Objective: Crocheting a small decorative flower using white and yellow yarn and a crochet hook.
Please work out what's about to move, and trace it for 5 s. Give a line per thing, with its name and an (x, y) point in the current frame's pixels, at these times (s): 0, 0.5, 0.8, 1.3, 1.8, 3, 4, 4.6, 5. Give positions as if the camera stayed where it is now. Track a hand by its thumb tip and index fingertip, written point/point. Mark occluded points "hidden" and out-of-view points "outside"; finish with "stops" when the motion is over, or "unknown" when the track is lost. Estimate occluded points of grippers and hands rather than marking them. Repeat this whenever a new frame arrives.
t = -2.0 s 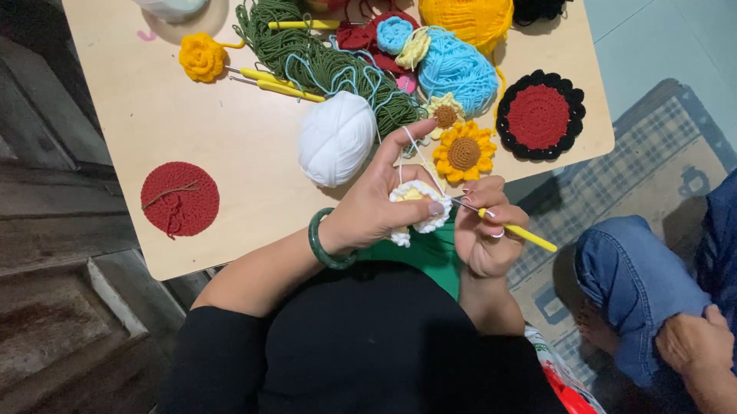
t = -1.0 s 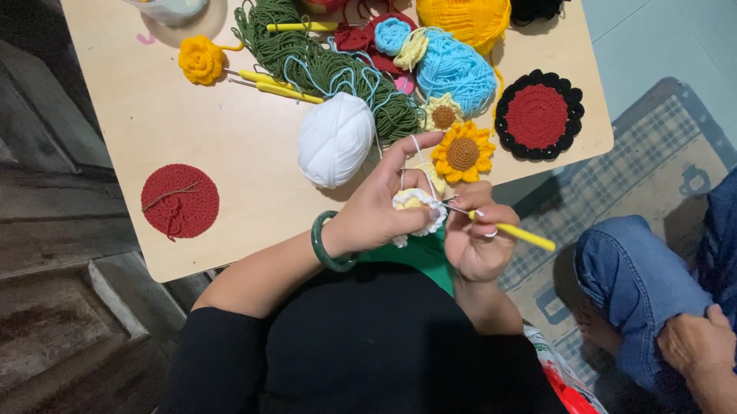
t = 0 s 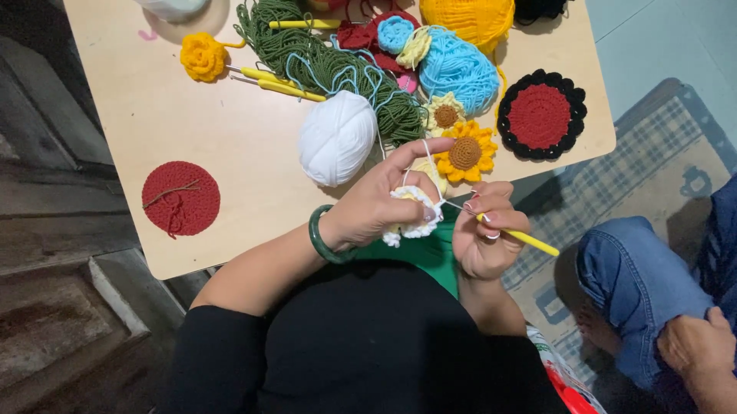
yellow-handled crochet hook: (507, 231) (501, 211) (457, 241) (489, 233) (494, 235) (506, 209) (482, 225) (485, 223) (504, 187)
white and yellow crochet flower: (413, 212) (414, 210) (425, 203) (420, 210) (412, 209) (441, 202) (434, 199) (436, 201) (432, 194)
left hand: (432, 218)/(448, 142) (436, 211)/(452, 143) (441, 203)/(452, 144) (444, 206)/(456, 139) (436, 209)/(456, 138) (442, 189)/(450, 136) (441, 197)/(428, 137) (449, 204)/(426, 140) (440, 193)/(400, 110)
right hand: (491, 229)/(484, 226) (501, 212)/(490, 206) (438, 216)/(440, 221) (476, 230)/(471, 222) (483, 237)/(475, 230) (499, 203)/(491, 198) (438, 189)/(464, 203) (461, 198)/(471, 206) (504, 186)/(495, 177)

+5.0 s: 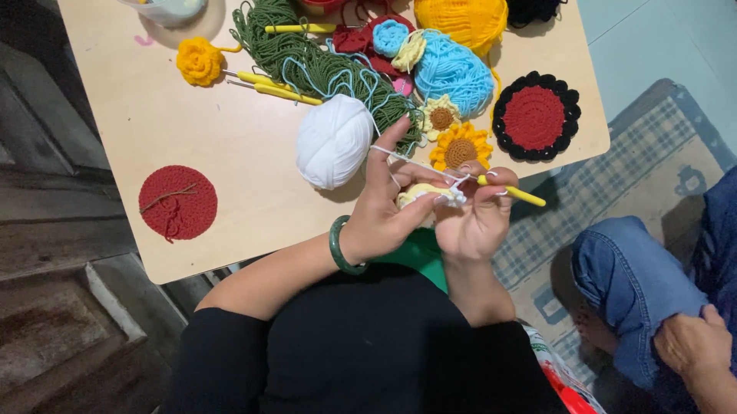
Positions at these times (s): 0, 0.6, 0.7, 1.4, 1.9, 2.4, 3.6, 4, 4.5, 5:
yellow-handled crochet hook: (501, 187) (517, 222) (516, 223) (499, 251) (484, 258) (489, 242) (516, 209) (503, 248) (483, 255) (492, 250)
white and yellow crochet flower: (430, 195) (410, 204) (410, 203) (413, 203) (414, 207) (428, 222) (419, 202) (414, 212) (425, 213) (427, 203)
white yarn ball: (334, 141) (334, 141) (334, 141) (334, 141) (334, 141) (345, 152) (346, 153) (346, 153) (346, 153) (355, 162)
left hand: (438, 195)/(397, 113) (428, 200)/(408, 122) (426, 200)/(410, 127) (422, 207)/(427, 168) (433, 204)/(401, 122) (448, 219)/(425, 113) (432, 197)/(435, 98) (428, 208)/(441, 127) (451, 218)/(448, 140) (449, 211)/(441, 137)
right hand: (501, 187)/(492, 178) (493, 227)/(477, 213) (490, 227)/(473, 213) (467, 241)/(453, 223) (452, 242)/(457, 227) (470, 230)/(468, 221) (510, 212)/(491, 204) (477, 256)/(463, 231) (456, 253)/(463, 233) (472, 248)/(474, 227)

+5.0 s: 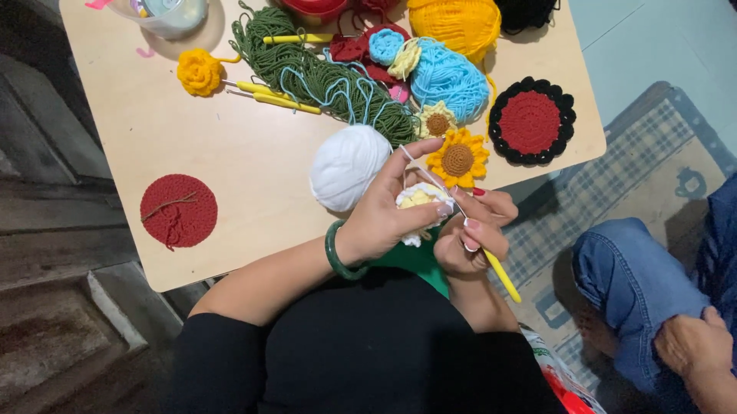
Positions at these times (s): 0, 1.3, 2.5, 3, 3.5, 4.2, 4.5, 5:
yellow-handled crochet hook: (487, 253) (495, 228) (508, 228) (497, 210) (487, 242) (495, 184) (483, 184) (473, 195)
white and yellow crochet flower: (423, 207) (417, 204) (409, 215) (414, 213) (421, 211) (426, 196) (406, 181) (416, 187)
left hand: (444, 215)/(435, 141) (439, 213)/(418, 119) (426, 227)/(437, 137) (430, 228)/(440, 138) (441, 222)/(439, 129) (351, 181)/(326, 145) (420, 202)/(376, 130) (408, 192)/(400, 178)
right hand: (468, 250)/(469, 230) (488, 223)/(472, 217) (495, 232)/(478, 230) (492, 212)/(478, 211) (468, 236)/(463, 226) (482, 183)/(467, 173) (474, 179)/(462, 167) (456, 181)/(453, 168)

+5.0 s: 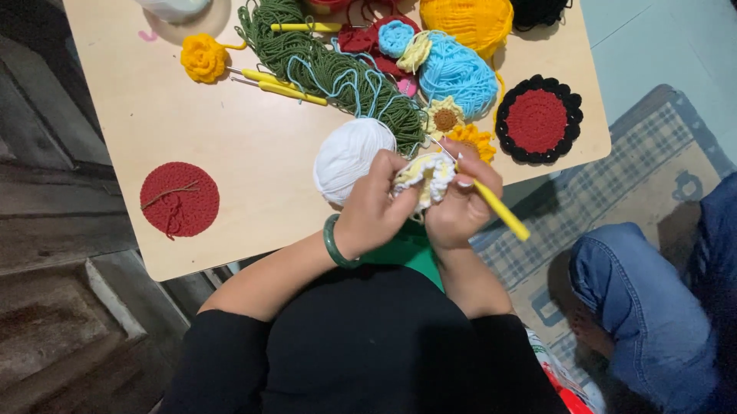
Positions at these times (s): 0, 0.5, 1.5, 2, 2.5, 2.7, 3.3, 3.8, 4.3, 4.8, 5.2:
yellow-handled crochet hook: (484, 191) (485, 188) (484, 176) (483, 179) (494, 208) (488, 202) (479, 173) (483, 171) (479, 175) (484, 180) (498, 193)
white and yellow crochet flower: (425, 182) (422, 185) (426, 191) (426, 182) (433, 203) (429, 199) (419, 187) (423, 188) (419, 189) (429, 191) (439, 226)
left hand: (416, 187)/(408, 172) (430, 192)/(408, 139) (423, 216)/(428, 119) (433, 202)/(428, 160) (421, 183)/(434, 169) (423, 184)/(433, 167) (414, 200)/(414, 138) (411, 198)/(430, 167) (405, 205)/(428, 172) (412, 224)/(420, 196) (394, 229)/(404, 187)
right hand: (468, 177)/(464, 163) (467, 175)/(459, 162) (461, 162)/(457, 148) (460, 162)/(461, 146) (478, 199)/(484, 177) (473, 192)/(472, 173) (456, 161)/(455, 146) (459, 162)/(458, 144) (456, 165)/(458, 147) (481, 179)/(469, 158) (499, 199)/(485, 185)

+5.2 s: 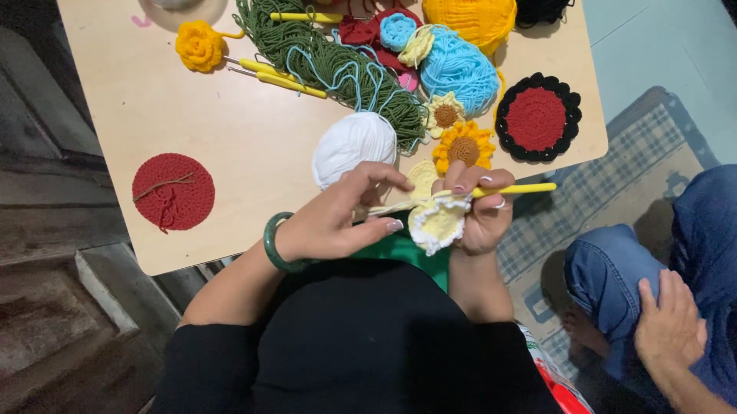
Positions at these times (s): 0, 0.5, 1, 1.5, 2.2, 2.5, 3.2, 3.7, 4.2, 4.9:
yellow-handled crochet hook: (497, 190) (511, 204) (483, 214) (477, 196) (472, 197) (468, 197) (474, 227) (471, 231) (455, 238) (482, 230)
white and yellow crochet flower: (438, 222) (445, 236) (426, 244) (430, 237) (412, 203) (410, 209) (404, 210) (399, 210) (422, 217) (417, 219)
left hand: (395, 224)/(405, 181) (381, 211)/(403, 179) (407, 215)/(425, 190) (403, 200)/(402, 192) (421, 204)/(432, 159) (430, 196)/(433, 151) (428, 199)/(438, 144) (423, 207)/(441, 146) (439, 204)/(450, 153) (437, 203)/(442, 140)
right hand: (498, 195)/(485, 181) (506, 218)/(493, 205) (451, 231)/(441, 219) (457, 210)/(443, 201) (451, 196)/(445, 184) (447, 194)/(444, 184) (448, 219)/(448, 213) (451, 228)/(446, 222) (439, 218)/(441, 225) (474, 227)/(478, 223)

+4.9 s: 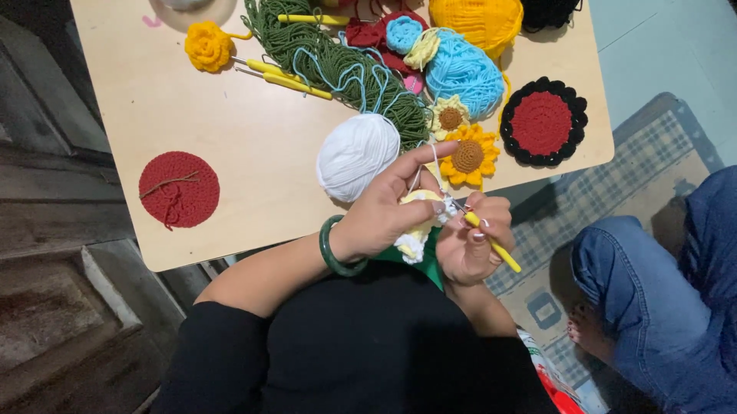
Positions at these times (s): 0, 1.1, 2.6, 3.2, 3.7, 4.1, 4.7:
yellow-handled crochet hook: (486, 235) (488, 238) (470, 248) (495, 233) (499, 230) (492, 232) (505, 216)
white and yellow crochet flower: (420, 222) (418, 225) (427, 227) (406, 233) (410, 234) (428, 234) (424, 230)
left hand: (441, 207)/(447, 144) (440, 215)/(464, 166) (447, 223)/(463, 165) (433, 224)/(461, 171) (433, 224)/(465, 174) (443, 222)/(462, 160) (437, 217)/(451, 148)
right hand: (477, 232)/(482, 228) (474, 230)/(468, 223) (458, 237)/(459, 239) (491, 236)/(488, 232) (497, 236)/(489, 224) (480, 235)/(470, 224) (501, 219)/(489, 214)

